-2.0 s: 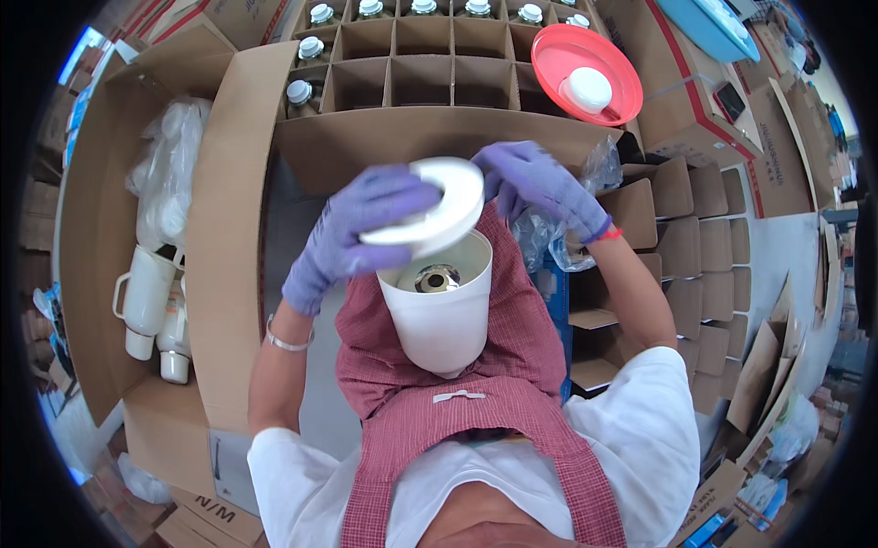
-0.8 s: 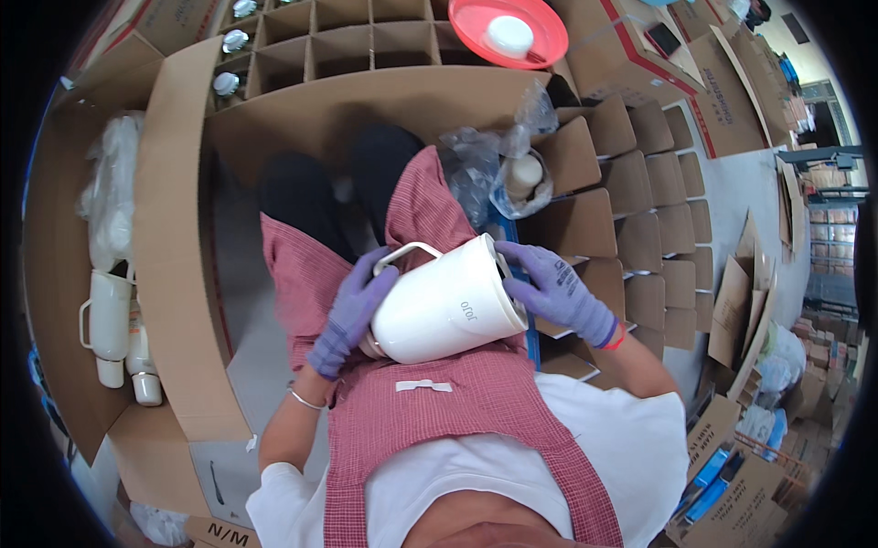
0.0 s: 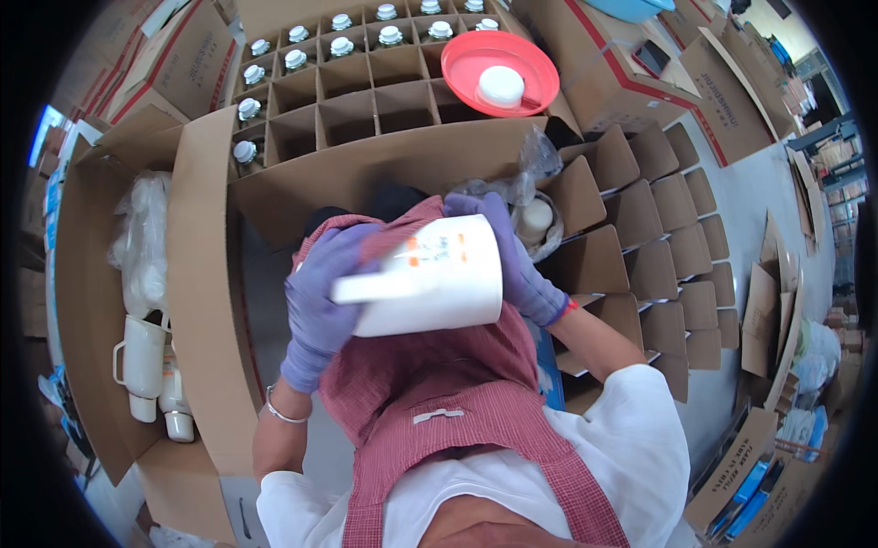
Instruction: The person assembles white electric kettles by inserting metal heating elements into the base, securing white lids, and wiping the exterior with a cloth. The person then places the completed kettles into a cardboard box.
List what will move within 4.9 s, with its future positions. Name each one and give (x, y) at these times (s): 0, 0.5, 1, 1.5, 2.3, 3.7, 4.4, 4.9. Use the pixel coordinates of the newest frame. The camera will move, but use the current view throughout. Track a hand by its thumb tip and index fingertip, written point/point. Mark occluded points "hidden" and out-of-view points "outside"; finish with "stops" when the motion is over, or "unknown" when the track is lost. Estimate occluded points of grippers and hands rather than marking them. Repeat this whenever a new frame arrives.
white kettle body with handle: (423, 278) (333, 363) (281, 320) (302, 245) (318, 112) (352, 306) (398, 307) (398, 307)
white round kettle base cover: (491, 267) (408, 358) (334, 300) (310, 179) (273, 65) (384, 247) (379, 252) (379, 252)
white cup-shaped kettle lid: (501, 86) (501, 86) (501, 86) (498, 89) (397, 179) (328, 386) (425, 379) (425, 379)
red two-pronged wrench: (528, 101) (528, 101) (528, 101) (528, 101) (528, 101) (378, 212) (464, 120) (501, 85)
left hand: (368, 261)/(373, 239) (256, 331)/(261, 311) (213, 310)/(226, 292) (246, 257)/(260, 244) (313, 172)/(317, 145) (297, 295)/(313, 287) (136, 294)/(124, 293) (165, 155)/(181, 146)
right hand: (466, 228)/(459, 188) (424, 228)/(403, 184) (351, 374)/(280, 298) (488, 97)/(480, 64) (384, 199)/(416, 148) (371, 221)/(387, 232) (502, 79)/(503, 64) (228, 198)/(221, 162)

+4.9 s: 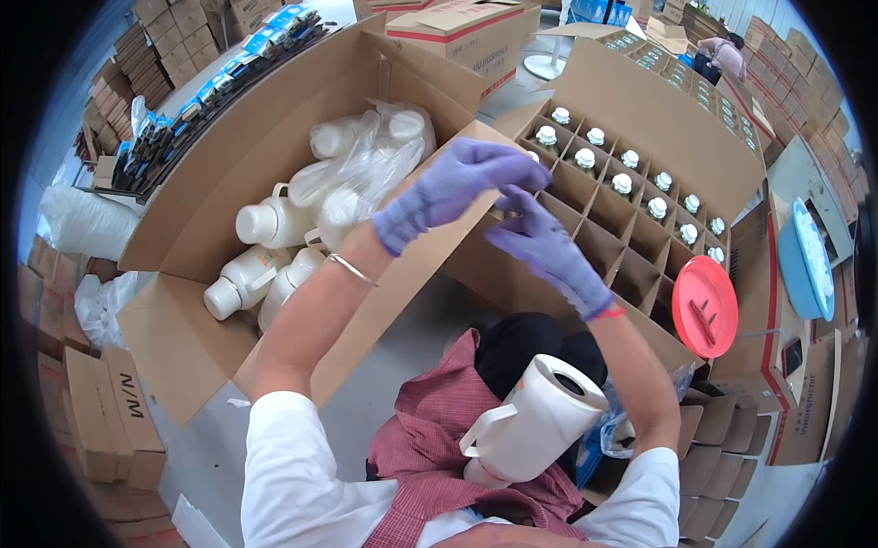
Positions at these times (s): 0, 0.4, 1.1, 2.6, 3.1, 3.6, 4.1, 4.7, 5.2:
white cup-shaped kettle lid: (484, 473) (484, 473) (484, 473) (484, 473) (484, 473) (484, 473) (484, 473) (483, 482) (468, 483)
clear plastic bag: (359, 171) (372, 168) (356, 168) (581, 247) (566, 262) (574, 274) (572, 285) (527, 385) (553, 410)
left hand: (504, 160)/(513, 164) (385, 187)/(376, 189) (345, 195)/(335, 188) (567, 279)/(565, 260) (553, 287)/(567, 274) (579, 290)/(579, 276) (529, 290)/(531, 270) (480, 441)/(486, 412) (401, 434)/(393, 396)
right hand: (499, 238)/(505, 197) (563, 276)/(569, 250) (463, 261)/(468, 217) (627, 257)/(593, 252) (569, 292)/(593, 258) (605, 293)/(591, 271) (603, 327)/(624, 299) (575, 439)/(594, 420) (521, 513)/(528, 502)

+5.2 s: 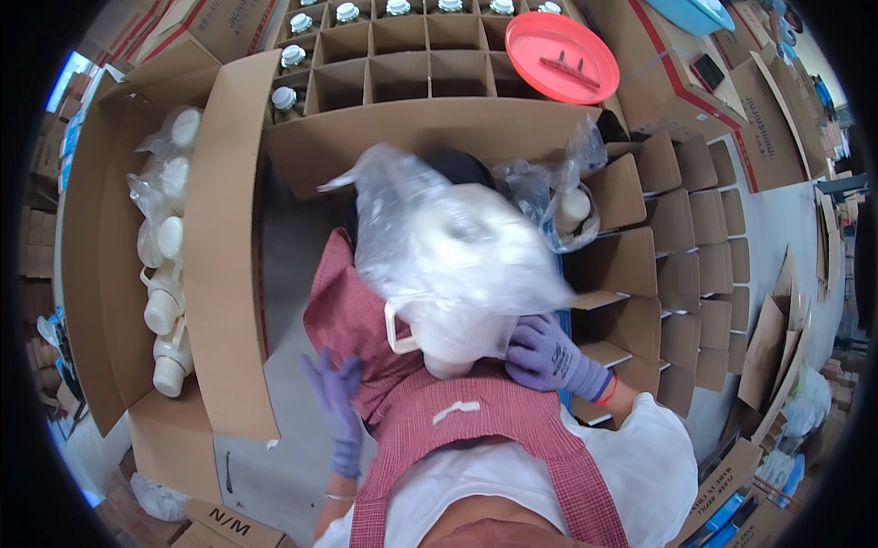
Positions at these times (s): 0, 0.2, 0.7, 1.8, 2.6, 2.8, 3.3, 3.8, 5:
white kettle body with handle: (464, 281) (463, 284) (429, 226) (392, 119) (472, 148) (596, 268) (594, 289) hidden hidden
white cup-shaped kettle lid: (449, 364) (430, 361) hidden (394, 230) (368, 152) (495, 214) (602, 284) hidden (577, 267)
clear plastic bag: (453, 247) (487, 206) (396, 188) (391, 92) (434, 117) (564, 221) (591, 286) hidden (586, 283)
white kettle body with handle: (165, 292) (165, 292) (165, 292) (165, 292) (165, 292) (165, 292) (165, 292) (165, 292) (322, 135)
white cup-shaped kettle lid: (160, 315) (160, 315) (160, 315) (160, 315) (160, 315) (160, 315) (160, 315) (160, 315) (415, 212)
left hand: (336, 366)/(312, 337) (377, 315)/(363, 278) (444, 319)/(428, 276) (440, 256)/(354, 214) (401, 195)/(353, 104) (492, 264)/(491, 151) (591, 258)/(604, 233) (213, 220)/(203, 192) (306, 230)/(291, 198)
right hand: (508, 366)/(504, 353) (505, 338)/(503, 322) (445, 344)/(458, 337) (396, 166)/(403, 157) (480, 142)/(487, 31) (593, 175)/(586, 144) (628, 279)/(632, 263) (585, 266)/(595, 241) (383, 251)/(418, 177)

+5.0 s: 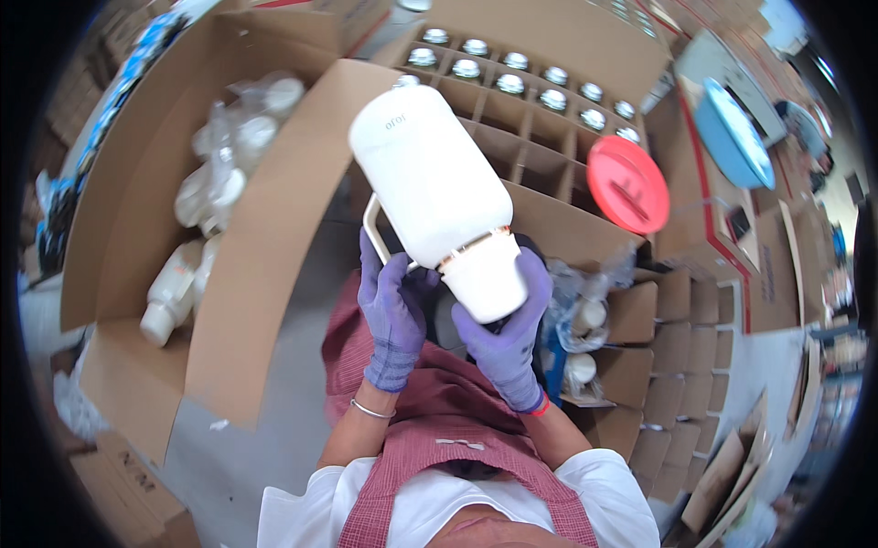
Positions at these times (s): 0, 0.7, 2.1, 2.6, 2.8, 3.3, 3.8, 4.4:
white kettle body with handle: (429, 178) (473, 291) (479, 340) (479, 340) (479, 340) (479, 340) (456, 353) (447, 309)
white cup-shaped kettle lid: (487, 281) (631, 172) stops
white round kettle base cover: (391, 110) (476, 224) (507, 203) (537, 145) stops
shiny silver flask liner: (389, 126) (389, 126) (389, 126) (389, 126) (388, 129) (450, 147) (427, 300) (493, 288)
left hand: (394, 258)/(383, 220) (430, 240)/(437, 218) (499, 241)/(510, 210) (434, 212)/(443, 184) (360, 175)/(367, 155) (390, 144)/(442, 148) (422, 327)/(422, 268) (412, 340)/(407, 298)
right hand: (466, 306)/(520, 258) (496, 276)/(518, 229) (509, 230)/(523, 184) (455, 125)/(468, 110) (387, 144)/(390, 116) (469, 181)/(475, 120) (515, 424)/(520, 384) (498, 342)/(535, 234)

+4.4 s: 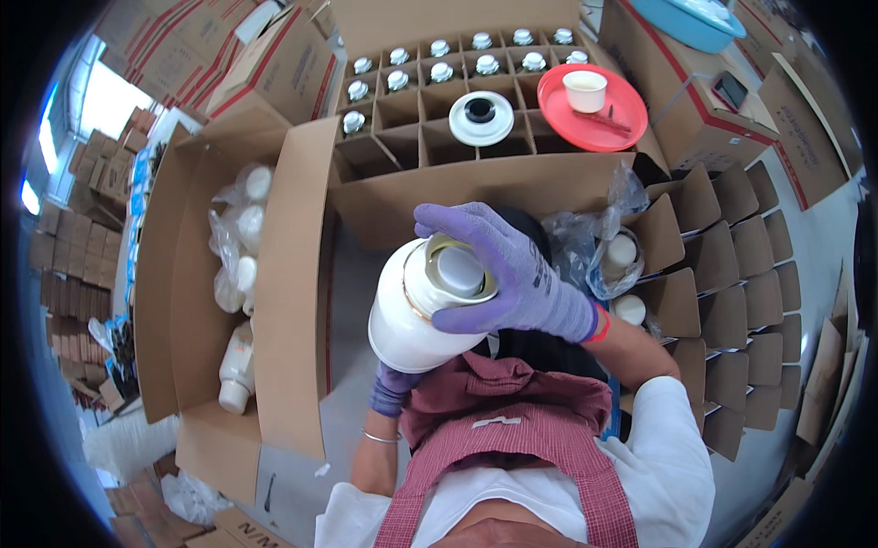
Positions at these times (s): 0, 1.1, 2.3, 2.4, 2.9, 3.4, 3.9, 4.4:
white kettle body with handle: (425, 304) (475, 327) (506, 354) (515, 362) (522, 307) (513, 282) (504, 236) (388, 157)
white round kettle base cover: (480, 118) (425, 146) (541, 347) (560, 357) (595, 305) (572, 264) (577, 220) (366, 86)
shiny silver flask liner: (457, 270) (475, 318) hidden hidden hidden hidden hidden hidden
left hand: (433, 341)/(416, 304) (389, 179)/(402, 167) (462, 316)/(467, 289) (479, 328)/(478, 311) (488, 340)/(507, 318) (454, 256)/(473, 246) (464, 234)/(476, 219) (390, 211)/(382, 187)
right hand: (438, 322)/(422, 213) (451, 159)/(426, 128) (533, 356)/(525, 297) (564, 384)/(584, 332) (585, 262)/(555, 260) (561, 246)/(560, 199) (567, 202)/(548, 174) (575, 101)/(593, 70)

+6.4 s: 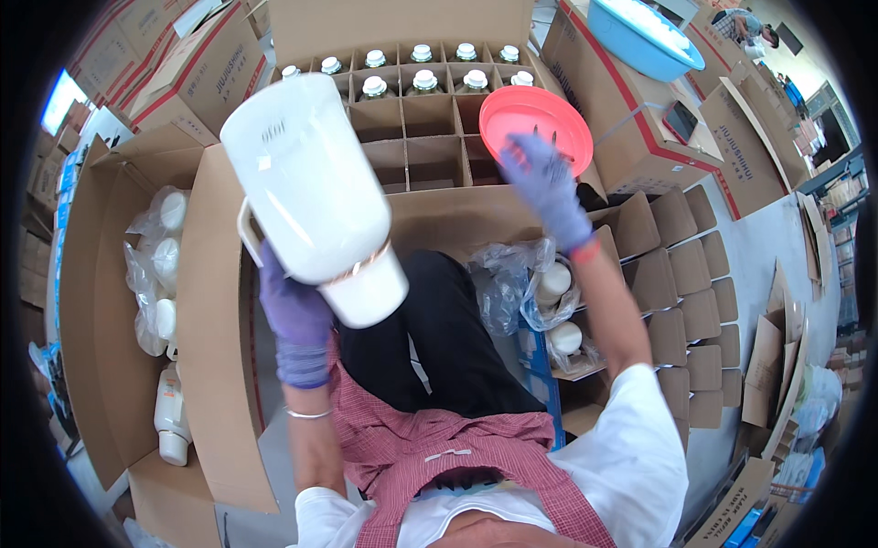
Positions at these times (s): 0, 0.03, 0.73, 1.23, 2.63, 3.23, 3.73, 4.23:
red two-pronged wrench: (556, 151) (557, 147) (384, 269) (486, 176) (555, 148) stops
white kettle body with handle: (307, 181) (312, 211) (342, 327) (408, 337) (420, 365) stops
white cup-shaped kettle lid: (365, 289) (346, 316) (391, 383) (419, 420) (429, 430) stops
white round kettle base cover: (277, 99) (306, 126) (388, 314) (400, 272) (414, 326) stops
clear plastic bag: (143, 285) (143, 285) (143, 285) (143, 285) (272, 279) (408, 205) (415, 159) (398, 272)
left hand: (305, 253)/(295, 226) (291, 256)/(290, 230) (323, 266)/(342, 278) (364, 367)/(361, 345) (218, 277)/(196, 250) (275, 236)/(251, 200) (374, 176)/(385, 181) (329, 358)/(343, 357)
right hand: (509, 172)/(510, 157) (527, 157)/(533, 142) (441, 303)/(423, 313) (476, 196)/(476, 185) (345, 235)/(349, 227) (500, 178)/(504, 169) (412, 178)/(428, 123) (459, 273)/(464, 254)

